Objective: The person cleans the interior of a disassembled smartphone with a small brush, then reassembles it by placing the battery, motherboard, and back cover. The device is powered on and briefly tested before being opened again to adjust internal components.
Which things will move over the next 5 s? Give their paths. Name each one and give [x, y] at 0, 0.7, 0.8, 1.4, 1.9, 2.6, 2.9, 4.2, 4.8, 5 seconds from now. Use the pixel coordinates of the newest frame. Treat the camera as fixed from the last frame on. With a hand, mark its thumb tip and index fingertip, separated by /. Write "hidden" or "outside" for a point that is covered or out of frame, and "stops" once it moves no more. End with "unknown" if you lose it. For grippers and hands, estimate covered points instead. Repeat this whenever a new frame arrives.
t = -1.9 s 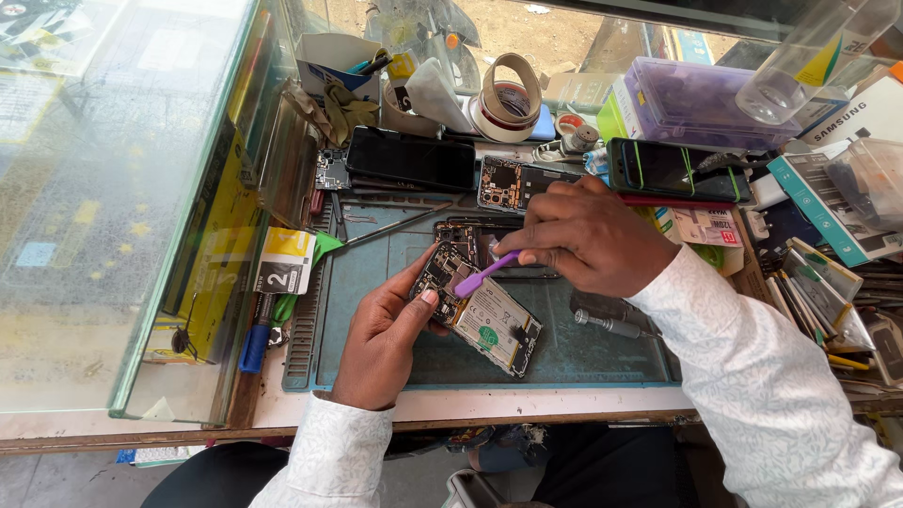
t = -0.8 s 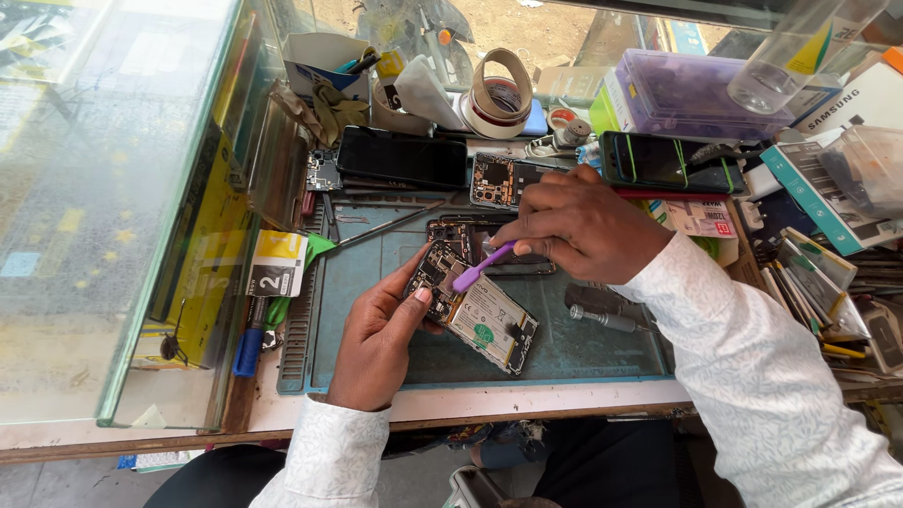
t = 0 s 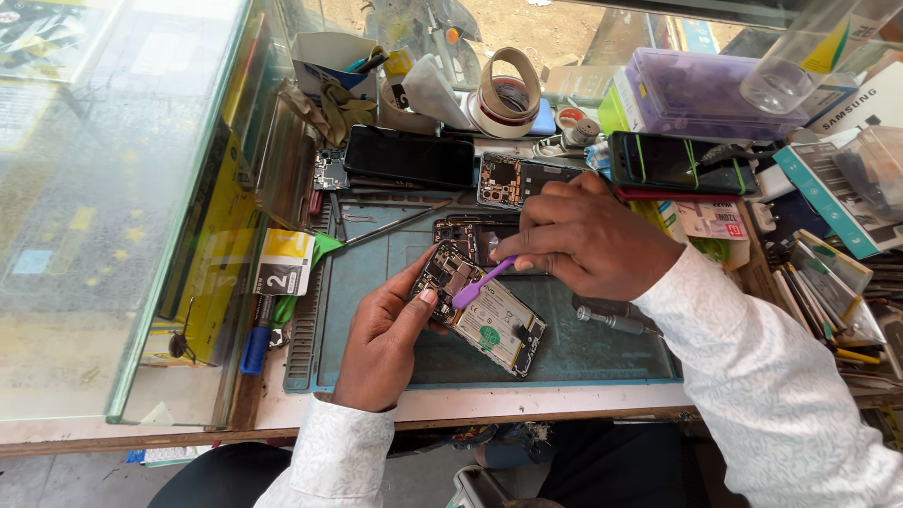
purple toothbrush: [499, 268] [500, 265] [500, 260] [522, 247] [518, 305] [457, 347] [450, 347] [501, 326] [507, 319] [523, 318]
opened smartphone with exposed battery and motherboard: [477, 309] [477, 309] [475, 311] [479, 310] [474, 308] [459, 297] [457, 296] [473, 309] stops
left hand: [430, 290]/[439, 248] [430, 291]/[439, 249] [430, 293]/[439, 250] [432, 291]/[440, 249] [438, 297]/[443, 251] [430, 317]/[440, 252] [428, 309]/[439, 253] [452, 318]/[442, 248] [461, 332]/[438, 237] [461, 331]/[442, 240]
right hand: [522, 265]/[499, 255] [524, 262]/[500, 254] [529, 256]/[504, 252] [537, 255]/[519, 238] [483, 318]/[489, 303] [465, 311]/[465, 297] [463, 314]/[466, 302] [488, 321]/[483, 300] [500, 327]/[470, 290] [490, 324]/[480, 306]

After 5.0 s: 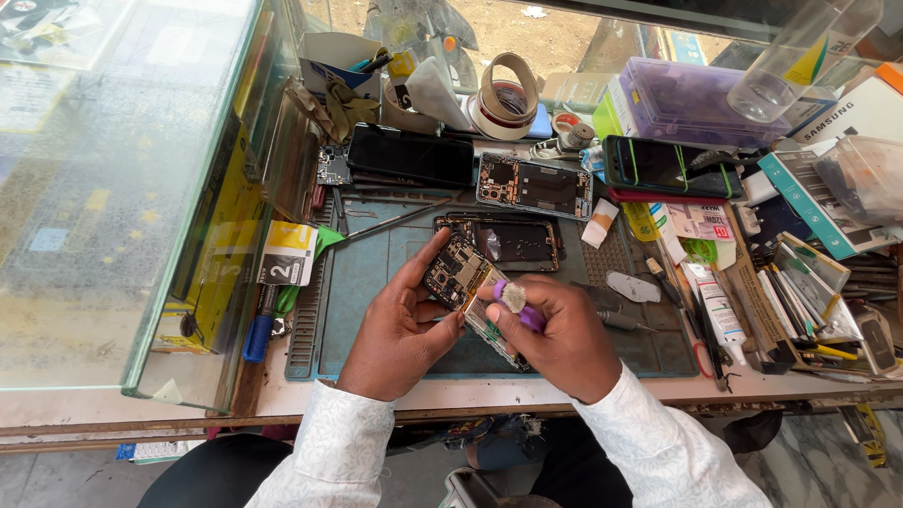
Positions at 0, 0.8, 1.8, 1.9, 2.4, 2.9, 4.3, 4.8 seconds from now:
purple toothbrush: [522, 308] [508, 323] [510, 269] [507, 267] [508, 265] [506, 267] [523, 246] [526, 235]
left hand: [462, 319]/[445, 232] [451, 302]/[444, 235] [465, 320]/[444, 236] stops
right hand: [490, 313]/[480, 296] [480, 339]/[468, 316] [530, 280]/[514, 259] [526, 275]/[511, 255] [528, 275]/[512, 254] [526, 275]/[511, 255] [538, 257]/[524, 238] [535, 247]/[525, 231]

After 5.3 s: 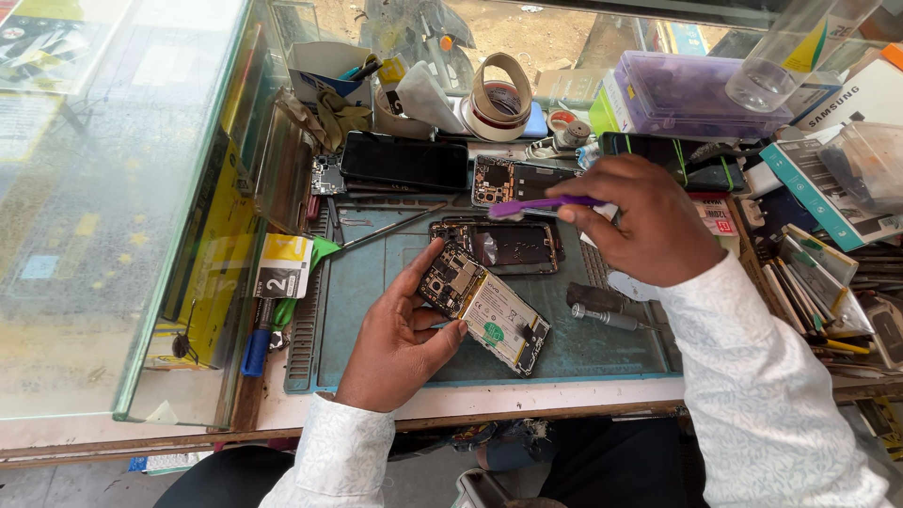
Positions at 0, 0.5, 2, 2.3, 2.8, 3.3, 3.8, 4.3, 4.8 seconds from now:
purple toothbrush: [555, 202] [649, 246] [641, 284] stops
right hand: [558, 218]/[553, 195] [649, 262]/[650, 238] [479, 324]/[479, 245] [485, 304]/[479, 261] [480, 302]/[478, 259] [480, 303]/[478, 255] [490, 287]/[473, 256] [487, 286]/[474, 250] [474, 311]/[465, 245]

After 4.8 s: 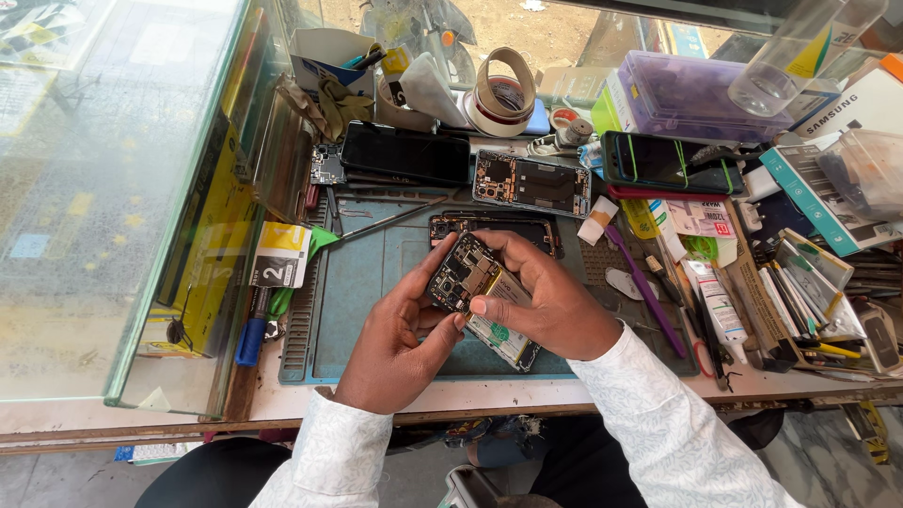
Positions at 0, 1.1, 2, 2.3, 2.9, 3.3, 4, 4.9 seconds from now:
left hand: [465, 320]/[450, 238] [461, 321]/[450, 239] [462, 324]/[455, 242] [460, 323]/[449, 242] [462, 321]/[445, 238] [474, 328]/[434, 232] [480, 330]/[420, 220] [458, 342]/[418, 220]
right hand: [475, 306]/[467, 240] [469, 299]/[466, 245] [493, 272]/[469, 246] [490, 272]/[465, 244] [483, 360]/[493, 252] [493, 344]/[480, 272] [493, 344]/[467, 283] [472, 356]/[472, 274]

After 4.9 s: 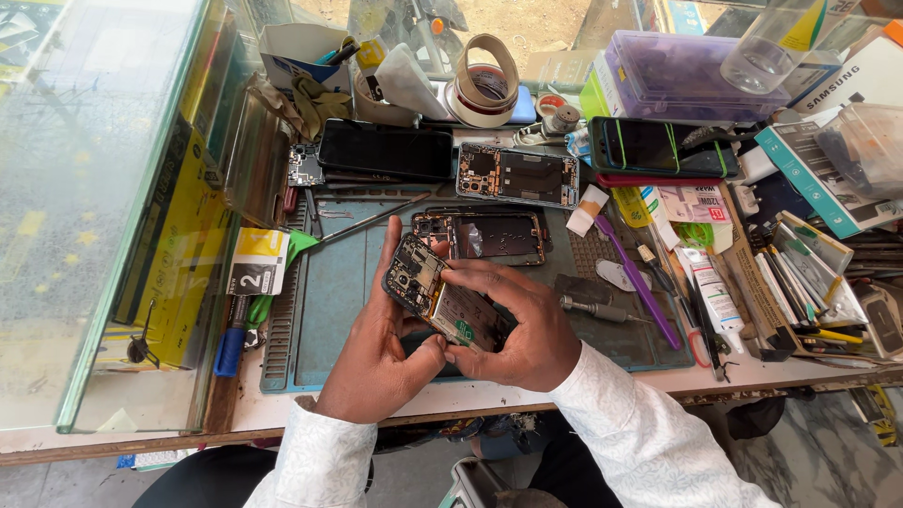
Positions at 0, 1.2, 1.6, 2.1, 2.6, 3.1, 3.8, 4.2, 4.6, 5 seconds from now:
left hand: [435, 343]/[390, 219] [437, 342]/[407, 221] [436, 339]/[412, 223] [434, 341]/[404, 220] stops

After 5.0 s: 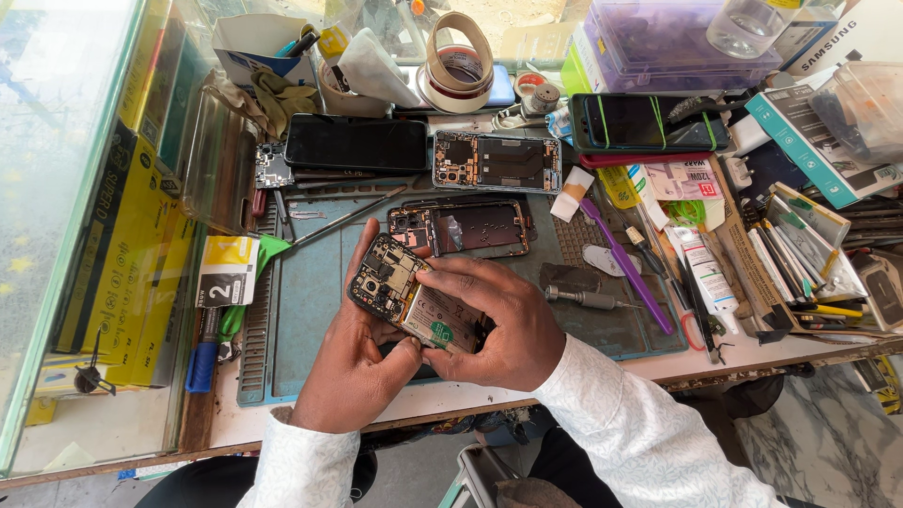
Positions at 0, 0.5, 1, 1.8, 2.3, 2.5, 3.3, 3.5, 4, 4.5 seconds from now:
opened smartphone with exposed battery and motherboard: [420, 301] [421, 301] [425, 298] [459, 303] [444, 293] [432, 300] [432, 319] stops
small black motherboard cover plate: [569, 278] [569, 278] [569, 278] [569, 278] [569, 278] [569, 278] [569, 278] [569, 278] [513, 285] [424, 225]
left hand: [407, 346]/[372, 222] [406, 346]/[371, 223] [415, 342]/[366, 219] [391, 291]/[394, 260] [383, 287]/[385, 258] [383, 296]/[379, 245] [425, 326]/[387, 248] [424, 328]/[389, 248] [432, 334]/[391, 249] [423, 327]/[389, 249]
right hand: [430, 363]/[423, 274] [429, 362]/[423, 273] [433, 359]/[427, 271] [502, 288]/[456, 282] [481, 325]/[449, 272] [499, 333]/[439, 291] [527, 365]/[473, 284] [526, 346]/[485, 297] [536, 279]/[528, 268] [436, 211]/[429, 204]

